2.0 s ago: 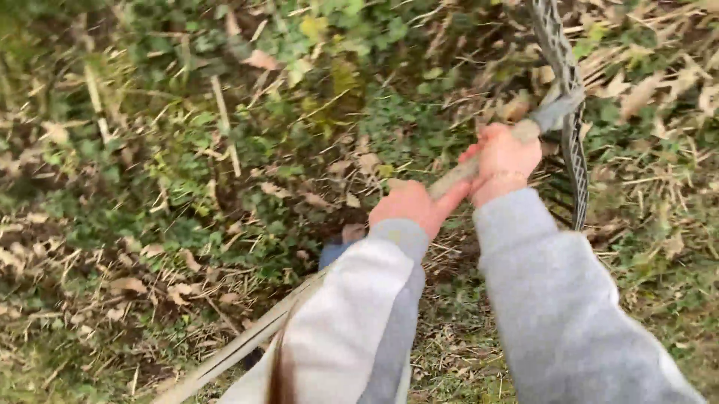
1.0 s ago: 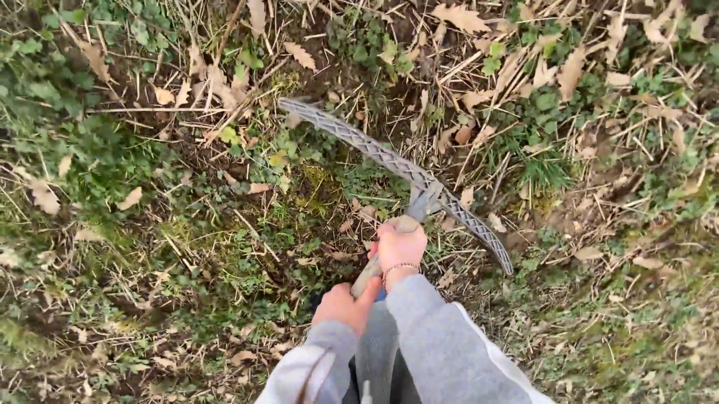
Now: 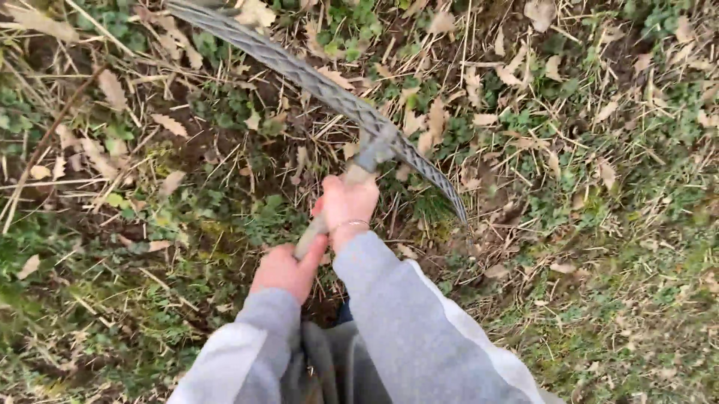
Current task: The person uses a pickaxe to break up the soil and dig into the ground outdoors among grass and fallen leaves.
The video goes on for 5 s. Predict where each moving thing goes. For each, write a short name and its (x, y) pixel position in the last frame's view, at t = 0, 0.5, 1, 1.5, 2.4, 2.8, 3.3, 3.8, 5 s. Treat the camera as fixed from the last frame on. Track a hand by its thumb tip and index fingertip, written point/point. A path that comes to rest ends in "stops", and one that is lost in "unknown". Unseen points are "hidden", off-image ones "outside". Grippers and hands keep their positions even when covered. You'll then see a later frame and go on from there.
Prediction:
grey rake with wooden handle: (372, 154) (364, 88) (344, 109) (332, 144) (364, 36) (298, 229) (308, 56) (275, 158) (295, 260)
left hand: (325, 239)/(304, 260) (330, 172)/(324, 205) (325, 184)/(312, 220) (314, 215)/(303, 247) (338, 127)/(329, 170) (280, 304)/(277, 343) (295, 154)/(291, 194) (263, 245)/(266, 279) (283, 351)/(279, 379)
right hand: (330, 185)/(337, 178) (332, 127)/(338, 117) (318, 148)/(323, 145) (309, 179)/(316, 170) (339, 84)/(343, 74) (274, 259)/(272, 267) (282, 105)/(287, 102) (250, 199)/(246, 197) (270, 290)/(274, 289)

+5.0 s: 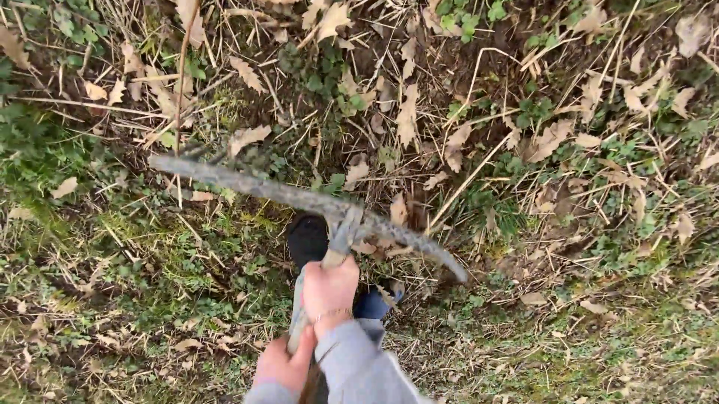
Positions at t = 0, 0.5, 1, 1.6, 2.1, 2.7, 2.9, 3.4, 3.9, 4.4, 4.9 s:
grey rake with wooden handle: (342, 240) (532, 126) (418, 210) (484, 175) (404, 208) (471, 197) (468, 178) (332, 264) (328, 243) (274, 280) (274, 298)
left hand: (312, 330)/(300, 354) (458, 201)/(424, 225) (375, 281)/(350, 313) (423, 256)/(403, 280) (381, 286)/(361, 311) (424, 281)/(392, 291) (417, 257)/(395, 270) (307, 335)/(302, 354) (297, 322)/(310, 329) (249, 350)/(256, 363) (251, 364)/(259, 373)
right hand: (315, 268)/(320, 268) (472, 155)/(483, 145) (375, 241)/(375, 238) (432, 208)/(434, 202) (366, 242)/(369, 239) (421, 228)/(428, 222) (426, 203)/(431, 197) (309, 289)/(311, 287) (310, 264)/(318, 259) (261, 305)/(270, 294) (266, 310)/(262, 315)

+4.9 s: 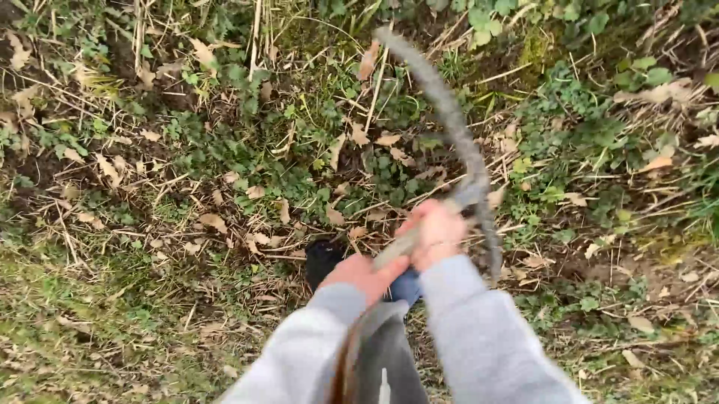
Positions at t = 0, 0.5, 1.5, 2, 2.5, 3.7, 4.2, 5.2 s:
grey rake with wooden handle: (465, 194) (358, 214) outside outside outside hidden outside hidden
left hand: (408, 261)/(376, 282) (310, 276)/(283, 300) outside/(424, 17) outside/(356, 30) outside unknown
right hand: (423, 209)/(424, 212) (317, 233)/(317, 232) outside outside outside unknown

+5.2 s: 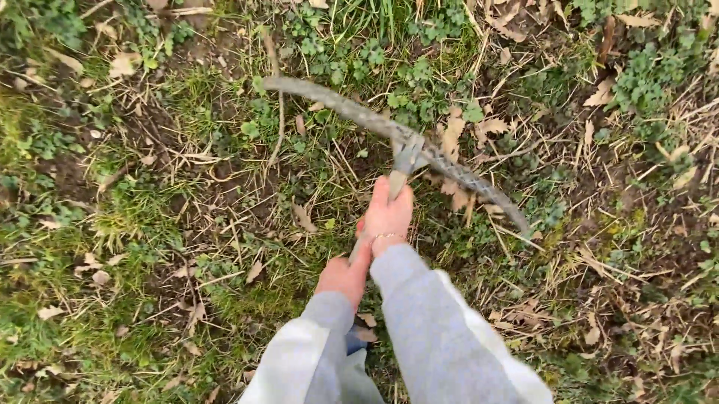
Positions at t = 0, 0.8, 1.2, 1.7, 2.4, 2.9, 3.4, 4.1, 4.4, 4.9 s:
grey rake with wooden handle: (404, 162) (435, 107) (352, 227) (441, 226) (341, 258) (402, 139) (268, 195) (235, 55) (177, 142) (188, 112)
left hand: (370, 240)/(361, 279) (386, 192)/(380, 233) (319, 316)/(319, 360) (379, 301)/(367, 329) (301, 339)/(287, 376) (334, 209)/(324, 254) (193, 262)/(180, 305) (137, 134)/(167, 191) (106, 223)/(130, 253) (121, 211)/(146, 267)
right hand: (383, 177)/(381, 191) (395, 144)/(422, 136) (318, 269)/(334, 259) (395, 262)/(409, 254) (306, 299)/(320, 286) (364, 178)/(372, 179) (232, 233)/(258, 228) (232, 121)/(271, 112) (131, 198)/(167, 192) (133, 167)/(167, 167)

